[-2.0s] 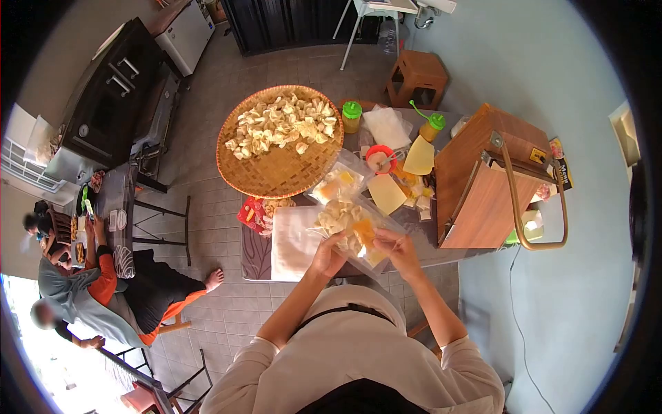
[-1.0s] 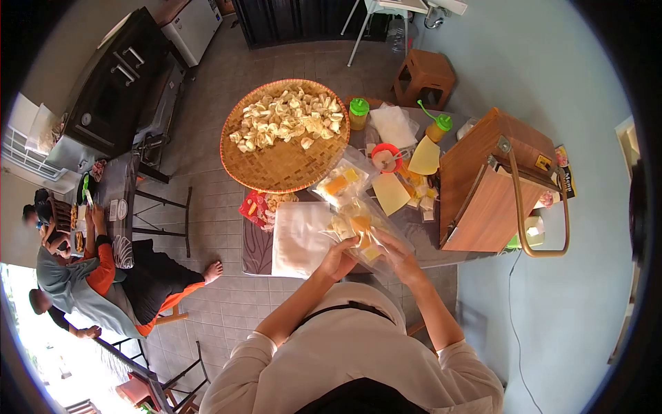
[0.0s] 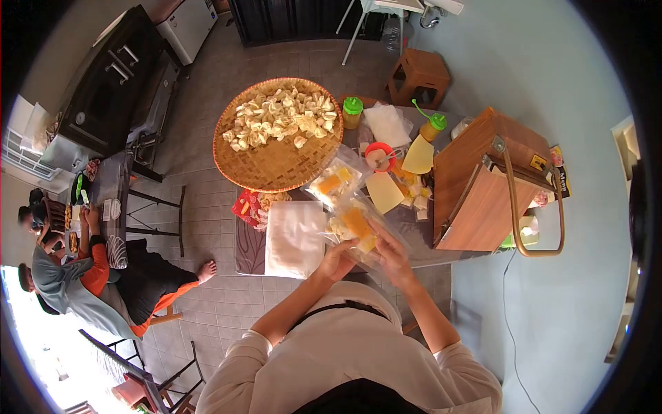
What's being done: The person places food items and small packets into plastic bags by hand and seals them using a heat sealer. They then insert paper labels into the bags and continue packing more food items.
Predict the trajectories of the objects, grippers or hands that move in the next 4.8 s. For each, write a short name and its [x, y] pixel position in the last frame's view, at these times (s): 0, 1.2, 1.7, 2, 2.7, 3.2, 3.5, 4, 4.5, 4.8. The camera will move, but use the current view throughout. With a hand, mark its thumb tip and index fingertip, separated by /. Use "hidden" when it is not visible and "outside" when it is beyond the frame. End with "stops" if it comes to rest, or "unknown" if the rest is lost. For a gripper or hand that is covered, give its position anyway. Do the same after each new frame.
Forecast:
clear plastic bag of food and sauce packets: [361, 231] [424, 206] [483, 264] [464, 272] [464, 266] [467, 260] [472, 268] [476, 267] [473, 267] [476, 262]
left hand: [355, 241]/[363, 231] [348, 228]/[360, 188] [466, 284]/[467, 258] [466, 290]/[461, 275] [457, 272]/[450, 267] [457, 271]/[451, 261] [470, 282]/[466, 271] [465, 278]/[454, 274] [467, 292]/[459, 280] [464, 278]/[454, 280]
right hand: [379, 241]/[370, 223] [458, 227]/[458, 222] [520, 260]/[520, 252] [485, 262]/[475, 262] [491, 270]/[484, 263] [490, 274]/[485, 267] [480, 277]/[475, 265] [486, 273]/[480, 262] [486, 270]/[478, 261] [492, 271]/[484, 258]

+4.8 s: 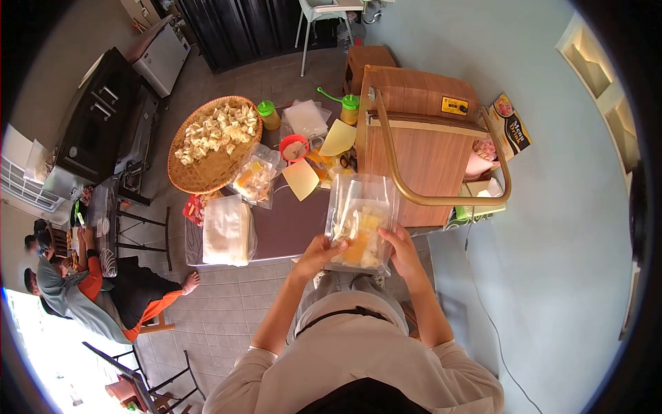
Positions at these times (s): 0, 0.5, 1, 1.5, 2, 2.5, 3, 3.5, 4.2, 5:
clear plastic bag of food and sauce packets: [362, 225] [364, 220] [360, 220] [364, 218] [356, 211] [353, 248] [374, 242] [401, 225] [406, 161] [413, 157]
gold metal handle of the wooden heat sealer: [452, 202] [452, 202] [452, 202] [452, 202] [452, 202] [452, 202] [452, 202] [452, 202] [449, 46] [448, 54]
left hand: [348, 243]/[346, 249] [350, 239]/[351, 242] [342, 238]/[347, 238] [340, 253]/[346, 243] [341, 249]/[340, 227] [340, 257]/[341, 238] [362, 266]/[359, 254] [397, 248]/[392, 236] [403, 180]/[397, 170] [410, 172]/[404, 165]
right hand: [381, 231]/[375, 219] [371, 241]/[374, 217] [370, 252]/[375, 218] [368, 249]/[379, 210] [357, 234]/[375, 199] [363, 261]/[361, 230] [403, 240]/[390, 243] [480, 211]/[490, 210] [497, 57]/[498, 47] [498, 64]/[498, 54]

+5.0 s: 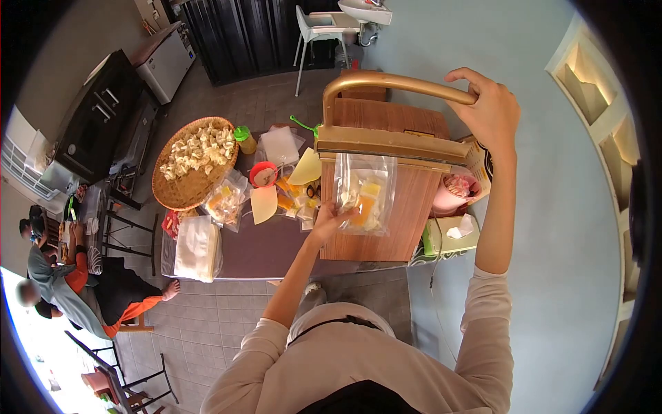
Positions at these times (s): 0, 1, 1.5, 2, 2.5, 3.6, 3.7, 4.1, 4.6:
gold metal handle of the wooden heat sealer: [405, 84] [402, 107] [399, 190] [401, 167] [402, 150] [401, 186] [401, 186] [397, 206] [398, 239]
left hand: [358, 212]/[355, 202] [356, 195]/[356, 191] [356, 198]/[356, 191] [356, 204]/[356, 198] [357, 205]/[356, 199] [357, 204]/[357, 199] [357, 204]/[357, 198] [354, 206]/[354, 198] [362, 211]/[355, 205]
right hand: [452, 93]/[453, 81] [454, 120]/[454, 103] [435, 180]/[448, 175] [442, 161]/[452, 157] [449, 147]/[455, 143] [437, 179]/[449, 172] [437, 179]/[449, 172] [430, 197]/[443, 189] [419, 224]/[428, 224]

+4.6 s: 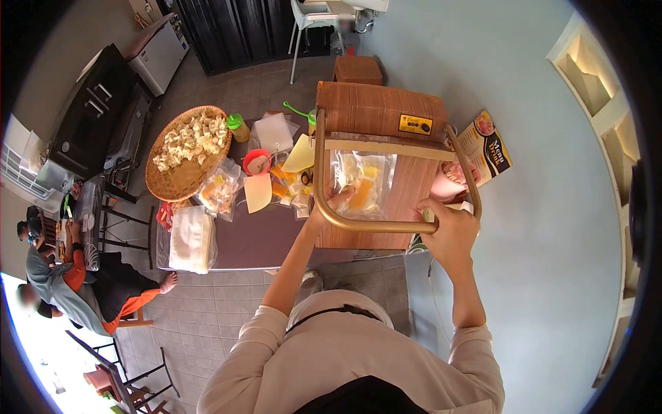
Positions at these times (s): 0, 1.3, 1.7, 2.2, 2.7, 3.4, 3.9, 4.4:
gold metal handle of the wooden heat sealer: [395, 227] [393, 236] stops
left hand: [358, 198]/[351, 191] [350, 188]/[348, 183] [351, 190]/[348, 180] [350, 192]/[343, 173] [351, 190]/[348, 179] [352, 193]/[348, 181] [351, 191]/[347, 190] [351, 192]/[349, 188]
right hand: [417, 211]/[426, 211] [409, 224]/[417, 223] [408, 224]/[418, 225] [409, 224]/[422, 233] [416, 225]/[419, 236] stops

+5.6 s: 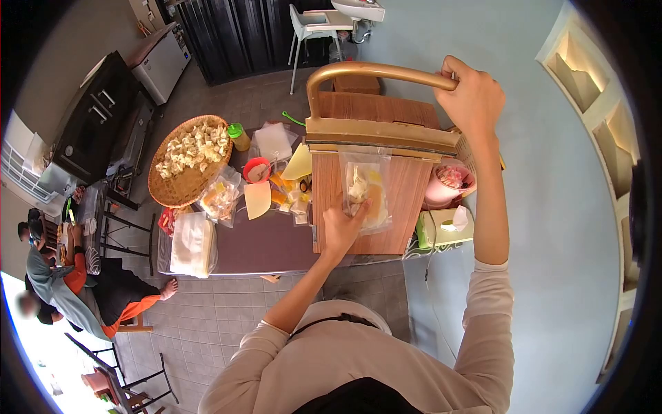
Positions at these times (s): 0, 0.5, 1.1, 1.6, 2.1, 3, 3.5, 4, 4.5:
gold metal handle of the wooden heat sealer: [391, 71] [391, 75] [390, 88] [390, 111] [390, 120] [389, 134] [386, 199] [384, 232] [383, 237]
left hand: [369, 201]/[356, 195] [358, 210]/[356, 202] [347, 189]/[345, 179] [348, 192]/[340, 180] [347, 194]/[342, 183] [347, 194]/[341, 181] [347, 198]/[341, 182] [345, 193]/[338, 177] [346, 191]/[343, 187]
right hand: [441, 75]/[450, 80] [442, 78]/[450, 84] [444, 90]/[451, 94] [443, 105]/[457, 116] [441, 110]/[456, 125] [437, 121]/[455, 135] [418, 187]/[434, 192] [407, 219]/[417, 222] [402, 219]/[415, 231]

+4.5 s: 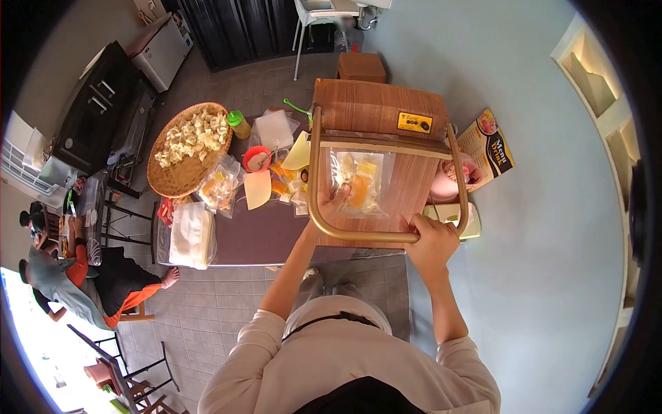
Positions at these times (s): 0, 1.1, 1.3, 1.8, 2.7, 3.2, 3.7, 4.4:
clear plastic bag of food and sauce packets: [359, 183] [357, 184] [356, 184] [357, 184] [359, 187] [362, 182] [365, 184] [371, 191]
gold metal handle of the wooden heat sealer: [385, 237] [384, 239] [384, 238] [384, 238] [393, 191] [397, 68] stops
left hand: [347, 185]/[345, 181] [347, 188]/[338, 172] [347, 186]/[344, 175] [349, 190]/[341, 172] [349, 189]/[343, 176] [353, 185]/[344, 169] [360, 195]/[349, 187] [369, 205]/[357, 203]
right hand: [406, 218]/[419, 232] [414, 224]/[413, 231] [413, 224]/[413, 232] [413, 224]/[415, 237] [445, 174]/[450, 190] [455, 71]/[466, 80] stops

